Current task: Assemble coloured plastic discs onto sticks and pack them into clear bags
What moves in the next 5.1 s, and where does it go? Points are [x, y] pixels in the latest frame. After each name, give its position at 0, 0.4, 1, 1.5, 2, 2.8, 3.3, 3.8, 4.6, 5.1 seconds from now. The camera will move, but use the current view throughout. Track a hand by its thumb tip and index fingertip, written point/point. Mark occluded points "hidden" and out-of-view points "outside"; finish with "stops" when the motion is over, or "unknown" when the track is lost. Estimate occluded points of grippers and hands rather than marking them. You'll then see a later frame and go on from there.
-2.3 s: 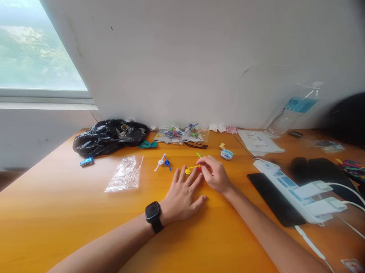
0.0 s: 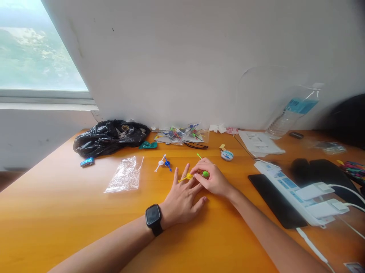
yellow plastic disc: [189, 176] [191, 176] [192, 175] [191, 176] [194, 179] [203, 161] [196, 160] [187, 156] [167, 137] [160, 137]
yellow plastic stick: [186, 177] [189, 177] [190, 176] [191, 176] [194, 179] [202, 162] [195, 160] [189, 155] [167, 136] [159, 138]
left hand: [206, 199]/[210, 182] [205, 199]/[211, 182] [201, 196]/[208, 185] [202, 193]/[202, 196] [204, 196]/[204, 195] [203, 191]/[204, 191] [197, 166]/[194, 160] [190, 158]/[185, 157] [164, 138]/[167, 136] [151, 127]/[158, 133]
right hand: [195, 174]/[191, 176] [196, 172]/[193, 176] [197, 171]/[194, 174] [194, 172]/[195, 173] [194, 175]/[187, 170] [205, 159]/[204, 154] [202, 159]/[200, 159] [212, 151]/[200, 160] [221, 146]/[211, 165] [219, 147]/[209, 165]

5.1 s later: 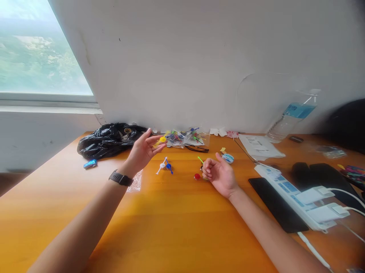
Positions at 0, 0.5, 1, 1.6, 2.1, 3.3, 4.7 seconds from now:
yellow plastic disc: [163, 140] [163, 145] [165, 165] [161, 194] [161, 182] [164, 168] [165, 171]
yellow plastic stick: [161, 141] [163, 145] [168, 166] [162, 193] [166, 182] [167, 169] [165, 170]
left hand: [153, 131]/[161, 136] [166, 146]/[163, 145] [168, 168]/[161, 167] [160, 191]/[163, 185] [162, 183]/[162, 186] [171, 171]/[166, 172] [117, 186]/[118, 175]
right hand: [220, 150]/[210, 168] [217, 151]/[210, 168] [208, 160]/[204, 174] [175, 202]/[178, 198] [176, 198]/[179, 200] [176, 199]/[180, 202] [199, 166]/[196, 160]

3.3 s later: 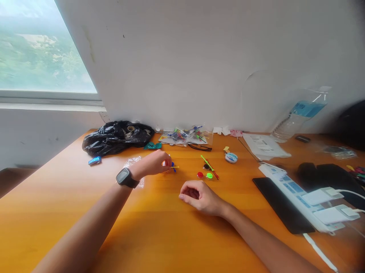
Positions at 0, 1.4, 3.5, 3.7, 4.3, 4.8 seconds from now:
red plastic stick: [213, 171] [213, 171] [213, 171] [213, 171] [213, 166] [214, 162]
left hand: [174, 169]/[169, 170] [121, 183]/[121, 172] unknown
right hand: [179, 197]/[183, 200] [202, 164]/[199, 159] [212, 158]/[208, 158] [212, 162]/[210, 160] [211, 166]/[211, 167] [213, 163]/[213, 165]

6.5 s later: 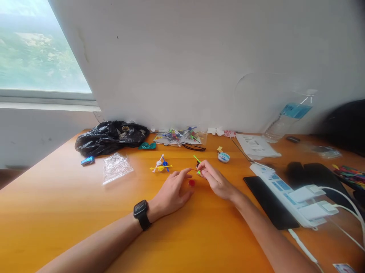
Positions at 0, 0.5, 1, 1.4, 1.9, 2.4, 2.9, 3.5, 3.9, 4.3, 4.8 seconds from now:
red plastic stick: [195, 169] [188, 179] [188, 181] stops
green plastic stick: [197, 160] [197, 160] [197, 160] [197, 160] [197, 160] [197, 160] [205, 160] [208, 160] [201, 161] [203, 182] [205, 190]
left hand: [191, 190]/[193, 171] [189, 186]/[191, 177] [188, 184]/[190, 185] [190, 188]/[190, 190] [188, 186]/[191, 172] [187, 183]/[190, 173] [190, 189]/[190, 191] [216, 270]/[230, 230] stops
right hand: [202, 170]/[198, 173] [192, 179]/[191, 178] [189, 179]/[190, 177] [190, 180]/[189, 179] [199, 167]/[196, 173] [208, 162]/[207, 166] [210, 165]/[205, 165] [216, 162]/[210, 160] [211, 160]/[210, 158] [208, 171]/[205, 168] [207, 179]/[204, 174]

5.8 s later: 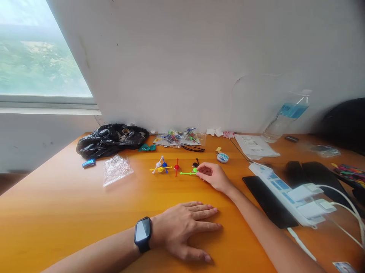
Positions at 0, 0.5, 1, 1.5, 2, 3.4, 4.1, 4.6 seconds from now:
green plastic disc: [195, 170] [195, 169] [193, 177] [185, 185] stops
green plastic stick: [189, 174] [197, 168] [191, 175] [179, 175] [186, 179] [183, 188] [188, 187] [188, 188]
left hand: [213, 270]/[227, 227] [213, 269]/[226, 229] [209, 238]/[214, 230] [194, 202]/[194, 207] [185, 182]/[188, 179] [184, 186]/[185, 190] [183, 177]/[183, 175] [189, 188]/[192, 185]
right hand: [195, 173]/[197, 172] [205, 166]/[204, 168] [200, 173]/[199, 175] [190, 177]/[186, 178] [191, 176]/[189, 175] [192, 188]/[194, 188] [195, 171]/[194, 173] [207, 158]/[205, 166]

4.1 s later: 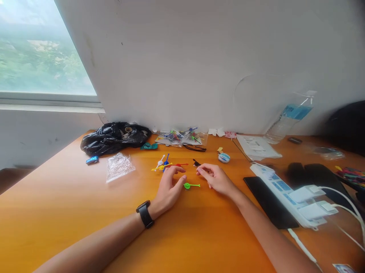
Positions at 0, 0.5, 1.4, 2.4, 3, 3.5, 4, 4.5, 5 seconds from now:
green plastic disc: [187, 186] [187, 185] [187, 185] [170, 172] stops
green plastic stick: [190, 186] [189, 187] [188, 185] [169, 172] stops
black plastic disc: [196, 164] [196, 164] [205, 167] [199, 173] [190, 179] stops
black plastic stick: [200, 164] [200, 164] [204, 167] [199, 170] [193, 178] [191, 175] [190, 175] stops
left hand: [185, 175]/[185, 174] [191, 187]/[194, 184] [213, 260]/[229, 231] [199, 202]/[203, 189] [191, 191]/[193, 182] [190, 191]/[194, 176] [189, 191]/[191, 180] stops
right hand: [196, 170]/[195, 173] [209, 158]/[207, 166] [207, 169]/[203, 167] [200, 175]/[197, 173] [193, 178]/[191, 180] [191, 175]/[188, 174] [190, 175]/[192, 174] [190, 176]/[191, 175] [189, 178]/[189, 177]

